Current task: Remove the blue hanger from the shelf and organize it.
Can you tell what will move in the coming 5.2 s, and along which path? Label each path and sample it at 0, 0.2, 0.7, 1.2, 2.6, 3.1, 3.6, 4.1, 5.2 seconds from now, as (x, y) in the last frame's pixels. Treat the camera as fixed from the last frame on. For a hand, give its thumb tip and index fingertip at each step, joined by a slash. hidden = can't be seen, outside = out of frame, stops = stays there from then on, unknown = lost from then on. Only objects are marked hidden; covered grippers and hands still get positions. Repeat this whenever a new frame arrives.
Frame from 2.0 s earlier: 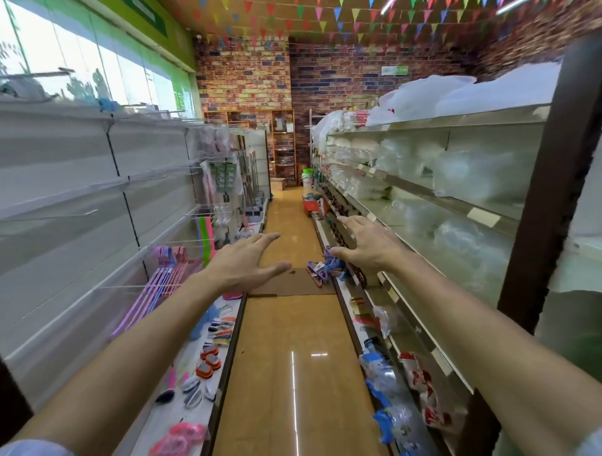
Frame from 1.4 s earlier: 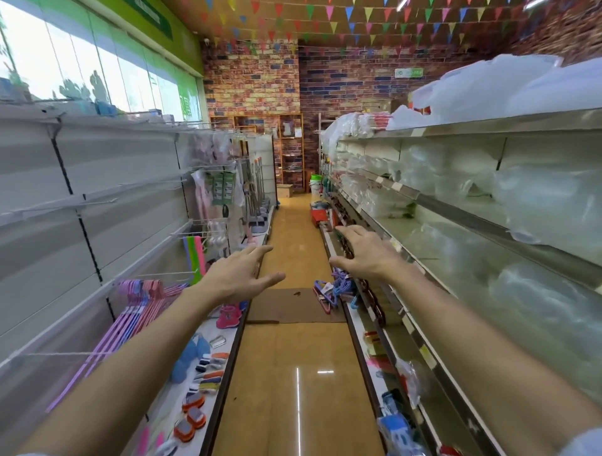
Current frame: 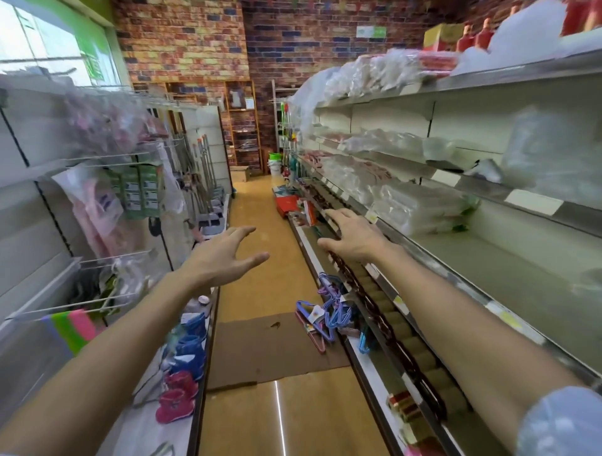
blue hanger bundle with white label: (344, 310) (344, 310) (344, 310) (344, 310) (344, 310) (344, 310) (344, 310) (343, 302) (331, 301)
left hand: (271, 251)/(255, 222) (271, 218)/(259, 197) (272, 209)/(260, 199) (270, 201)/(265, 193) (300, 301)/(296, 294) (303, 296)/(299, 291) (311, 306)/(310, 301) (320, 311)/(320, 307) (315, 306)/(314, 305)
right hand: (317, 240)/(327, 208) (309, 215)/(316, 192) (297, 205)/(303, 190) (289, 200)/(296, 189) (313, 299)/(319, 288) (313, 298)/(318, 290) (339, 307)/(345, 303) (347, 318)/(346, 318) (338, 319)/(337, 320)

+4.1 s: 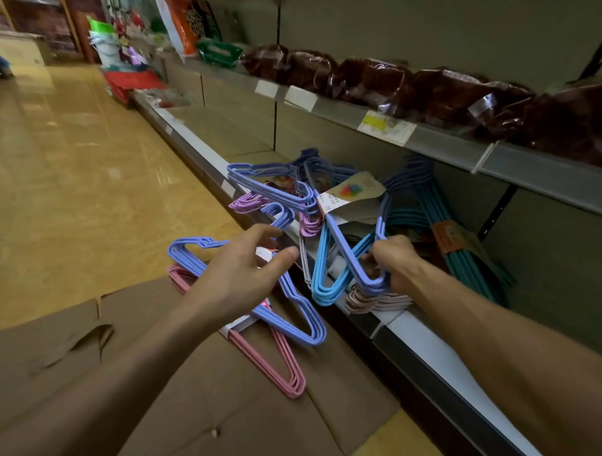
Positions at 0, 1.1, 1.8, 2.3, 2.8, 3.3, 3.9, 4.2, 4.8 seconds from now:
blue hanger bundle with white label: (353, 202) (325, 197) (29, 215) outside outside outside outside outside outside
left hand: (297, 244)/(285, 227) (262, 227)/(253, 224) outside outside outside outside outside outside outside
right hand: (376, 255)/(366, 255) (368, 266)/(364, 269) (153, 301)/(147, 296) outside/(43, 249) (4, 303)/(26, 294) outside outside outside outside

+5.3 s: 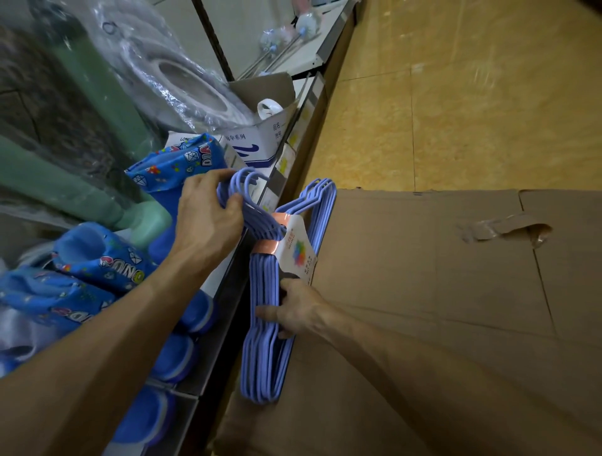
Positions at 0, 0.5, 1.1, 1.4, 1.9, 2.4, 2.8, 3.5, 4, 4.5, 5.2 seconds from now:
blue hanger bundle with white label: (284, 256) (301, 252) stops
blue hanger bundle with white label: outside outside outside outside outside outside outside (591, 296) outside outside outside
left hand: (236, 191)/(239, 171) (335, 134)/(342, 123) outside outside outside outside outside outside outside outside outside
right hand: (254, 309)/(265, 295) (421, 261)/(416, 268) outside outside outside outside outside outside outside outside/(581, 318) (550, 344)/(532, 309)

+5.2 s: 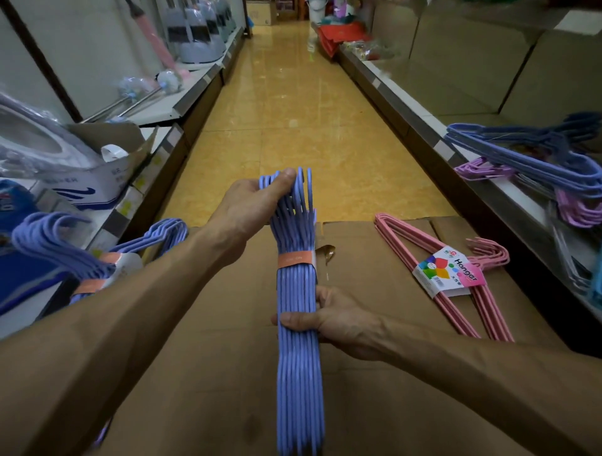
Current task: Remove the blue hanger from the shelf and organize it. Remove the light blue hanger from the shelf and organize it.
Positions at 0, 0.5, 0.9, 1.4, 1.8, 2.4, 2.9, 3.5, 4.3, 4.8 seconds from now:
blue hanger bundle with white label: (297, 273) (175, 276) (121, 283) (112, 284) (118, 280) (158, 246) stops
blue hanger bundle without label: (531, 155) (531, 155) (531, 155) (531, 155) (531, 155) (531, 155) (531, 155) (537, 152) (546, 149) (541, 150)
left hand: (296, 168)/(297, 196) (168, 175)/(156, 188) (106, 202)/(107, 201) (103, 213)/(91, 202) (111, 209)/(96, 196) (210, 172)/(215, 164) (373, 162)/(382, 152) (495, 160)/(503, 149) (540, 161)/(551, 155) (513, 173)/(524, 166)
right hand: (282, 320)/(283, 301) (176, 321)/(184, 308) (123, 329)/(139, 317) (102, 332)/(135, 323) (116, 334)/(148, 327) (261, 280)/(260, 285) (426, 244)/(420, 247) (592, 158)/(601, 175) (589, 164)/(595, 166) (583, 172)/(577, 166)

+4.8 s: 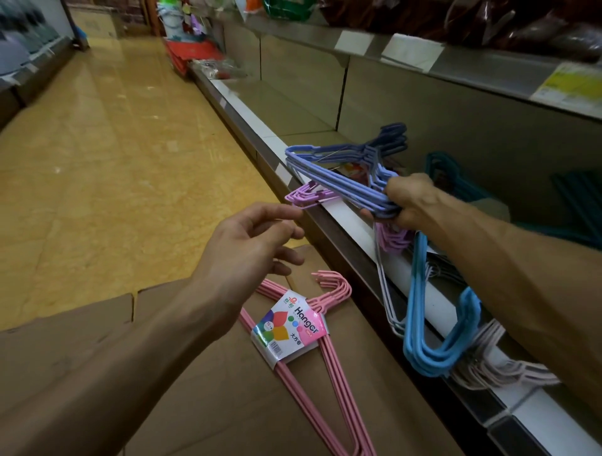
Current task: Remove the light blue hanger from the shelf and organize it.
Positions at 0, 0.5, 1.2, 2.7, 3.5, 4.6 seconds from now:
blue hanger bundle without label: (348, 174) (279, 151) outside outside outside outside
left hand: (289, 223)/(300, 212) (182, 231)/(193, 215) outside outside outside outside
right hand: (384, 195)/(376, 190) (326, 207)/(328, 204) outside/(7, 334) outside outside outside

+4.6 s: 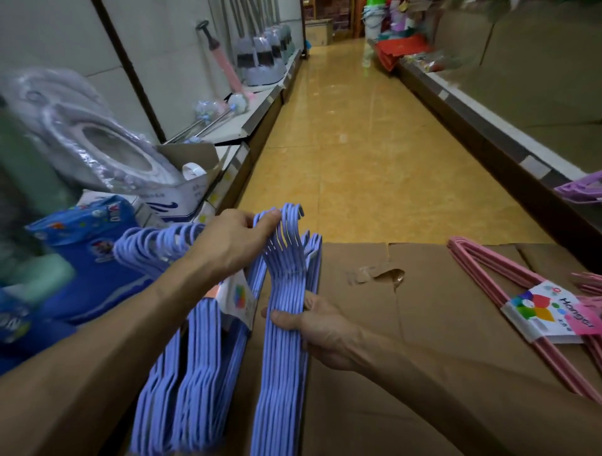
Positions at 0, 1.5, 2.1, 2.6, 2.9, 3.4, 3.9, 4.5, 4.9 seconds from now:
blue hanger bundle without label: (287, 301) (257, 334) (257, 334) hidden hidden hidden hidden hidden hidden
left hand: (279, 208)/(266, 238) (327, 222)/(349, 211) (534, 228)/(575, 221) outside outside outside outside outside outside
right hand: (268, 316)/(269, 305) (356, 333)/(355, 326) (577, 350)/(578, 348) outside outside outside unknown

